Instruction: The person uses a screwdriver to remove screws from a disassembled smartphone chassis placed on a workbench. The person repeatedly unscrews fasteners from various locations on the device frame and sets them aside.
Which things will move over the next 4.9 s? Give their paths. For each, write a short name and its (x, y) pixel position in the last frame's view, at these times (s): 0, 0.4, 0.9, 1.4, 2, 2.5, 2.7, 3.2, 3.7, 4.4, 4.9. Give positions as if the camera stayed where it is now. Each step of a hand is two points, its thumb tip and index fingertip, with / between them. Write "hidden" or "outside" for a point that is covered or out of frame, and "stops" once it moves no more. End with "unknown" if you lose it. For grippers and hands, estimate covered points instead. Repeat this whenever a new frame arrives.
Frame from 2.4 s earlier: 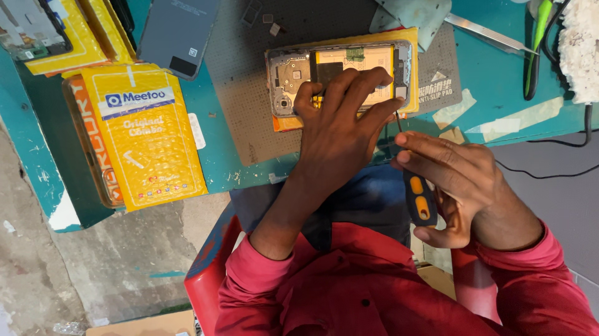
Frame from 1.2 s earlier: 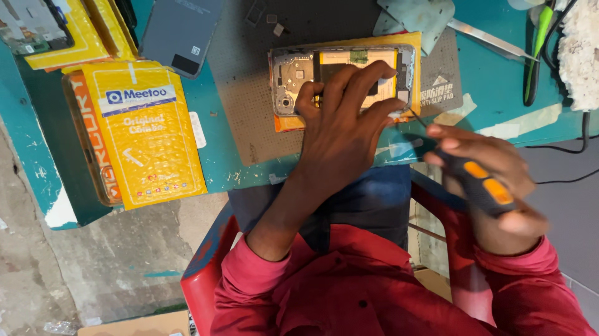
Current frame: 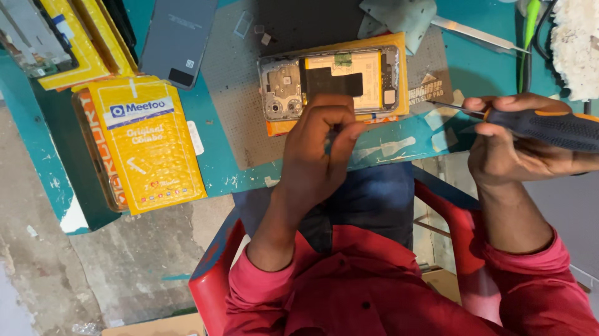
black and orange screwdriver: (524, 124) (529, 139) (515, 188) (505, 188) (488, 167) (460, 109) (455, 111) (446, 112) stops
left hand: (360, 128)/(352, 122) (382, 145)/(387, 133) (392, 148)/(388, 125) (391, 146)/(378, 116) (388, 144)/(381, 120) (359, 114)/(376, 82) (362, 112)/(369, 75) (367, 108)/(362, 66) (361, 114)/(368, 77) (348, 120)/(363, 83) (350, 130)/(368, 86)
right hand: (480, 118)/(586, 124) (484, 131)/(549, 118) (563, 206)/(491, 163) (539, 199)/(478, 164) (577, 190)/(457, 150) (435, 108)/(520, 109) (432, 106)/(511, 111) (429, 108)/(501, 110) (431, 108)/(502, 106) (432, 111)/(503, 104) (433, 113)/(506, 107)

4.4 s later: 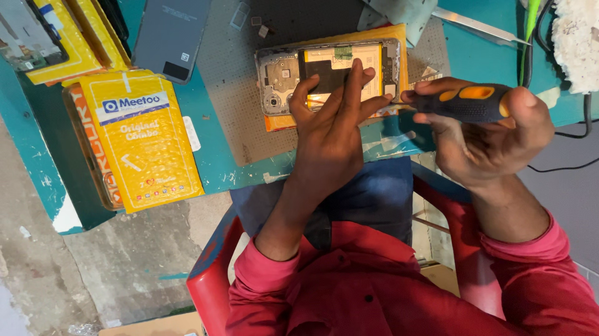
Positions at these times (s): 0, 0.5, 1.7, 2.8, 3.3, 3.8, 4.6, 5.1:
black and orange screwdriver: (453, 103) (457, 104) (441, 97) (439, 77) (435, 75) (432, 80) (437, 82) (438, 70)
left hand: (350, 114)/(366, 74) (352, 124)/(371, 78) (358, 117)/(369, 91) (369, 107)/(371, 88) (364, 104)/(369, 85) (360, 103)/(369, 68) (363, 101)/(371, 71) (364, 101)/(370, 71)
right hand: (437, 104)/(517, 95) (438, 105)/(521, 98) (398, 118)/(490, 76) (409, 108)/(468, 42) (420, 97)/(461, 39) (408, 107)/(451, 57) (415, 105)/(451, 58) (395, 106)/(477, 40)

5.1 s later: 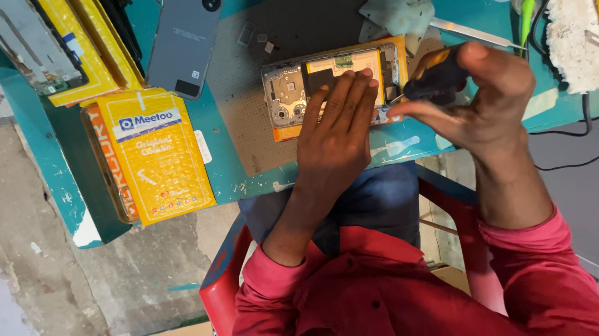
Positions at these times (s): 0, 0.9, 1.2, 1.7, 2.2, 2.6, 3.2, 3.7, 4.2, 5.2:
black and orange screwdriver: (432, 80) (431, 83) (431, 94) (430, 92) (420, 91) (447, 104) (533, 39) (532, 52) (512, 181) (495, 180)
left hand: (365, 110)/(369, 82) (361, 112)/(369, 82) (362, 113)/(369, 83) (362, 112)/(369, 84) (356, 118)/(370, 82) (374, 122)/(374, 90) (289, 21)/(301, 10) (290, 12)/outside (367, 149)/(377, 140) (369, 146)/(378, 141)
right hand: (394, 114)/(467, 53) (412, 120)/(440, 63) (399, 124)/(442, 72) (405, 128)/(443, 61) (386, 115)/(445, 71) (403, 125)/(488, 103) (500, 42)/(508, 44) (495, 69)/(588, 43) (531, 191)/(473, 157) (511, 187)/(456, 159)

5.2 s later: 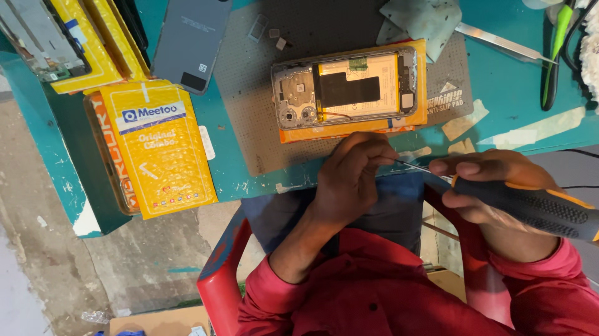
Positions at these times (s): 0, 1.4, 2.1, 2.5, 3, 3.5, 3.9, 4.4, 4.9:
black and orange screwdriver: (505, 198) (532, 35) (506, 41) (483, 46) (477, 30) (463, 45) (477, 51) (475, 32) (466, 49)
opened smartphone chassis: (344, 89) (346, 66) (343, 67) (348, 67) (347, 81) (346, 85) stops
left hand: (380, 154)/(389, 150) (383, 81)/(413, 51) (385, 77)/(404, 56) (375, 79)/(401, 52) (317, 122)/(295, 82) (341, 138)/(269, 69) (338, 133)/(270, 70) stops
right hand: (521, 206)/(467, 173) (492, 51)/outside (475, 56)/(572, 9) (429, 78)/(550, 10) (437, 73)/outside (436, 75)/(499, 16) (434, 81)/(513, 14) (431, 76)/(521, 6) (422, 82)/(492, 21)

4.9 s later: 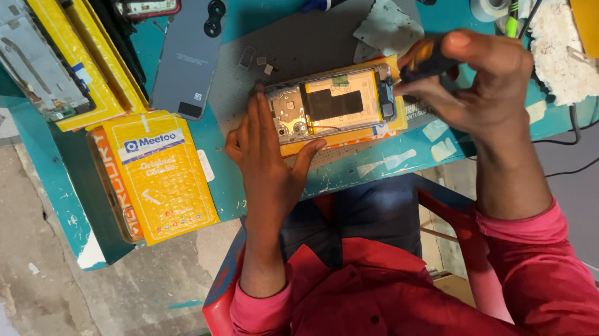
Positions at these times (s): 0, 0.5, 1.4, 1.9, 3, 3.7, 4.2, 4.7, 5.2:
black and orange screwdriver: (426, 63) (429, 51) (429, 53) (423, 56) (484, 41) hidden hidden (468, 58) (484, 58)
flat yellow and orange packet: (338, 107) (338, 107) (338, 107) (338, 107) (338, 107) (338, 107) (338, 107) (345, 92) (346, 101)
left hand: (324, 146)/(259, 96) (321, 143)/(259, 97) (322, 142)/(260, 99) (321, 141)/(260, 97) (294, 158)/(259, 131) (273, 198)/(266, 186) (255, 121)/(244, 89) (266, 116)/(260, 71) (257, 114)/(264, 88)
right hand: (395, 94)/(439, 38) (406, 83)/(459, 16) (402, 90)/(453, 16) (401, 79)/(445, 27) (436, 75)/(481, 23) unknown

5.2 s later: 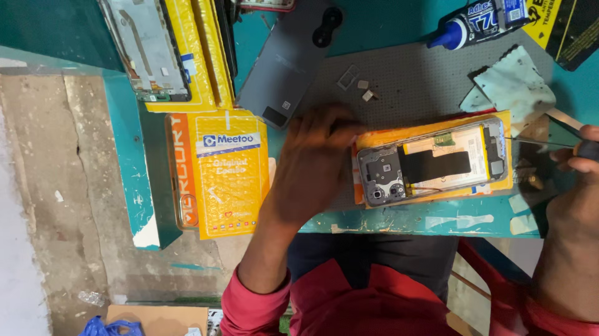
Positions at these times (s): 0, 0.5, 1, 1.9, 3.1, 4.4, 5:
black and orange screwdriver: (586, 149) (591, 151) (590, 143) (589, 142) (524, 289) (524, 283) (531, 282)
left hand: (343, 151)/(362, 129) (358, 113)/(374, 89) (333, 102)/(346, 91) (361, 103)/(368, 92) (384, 247)/(382, 240) (393, 260)/(391, 256) (394, 257)/(404, 264)
right hand: (591, 167)/(571, 171) (587, 164)/(564, 171) (590, 162)/(571, 164) (591, 156)/(571, 157) (541, 288)/(490, 253) (535, 297)/(483, 254) (533, 294)/(499, 264)

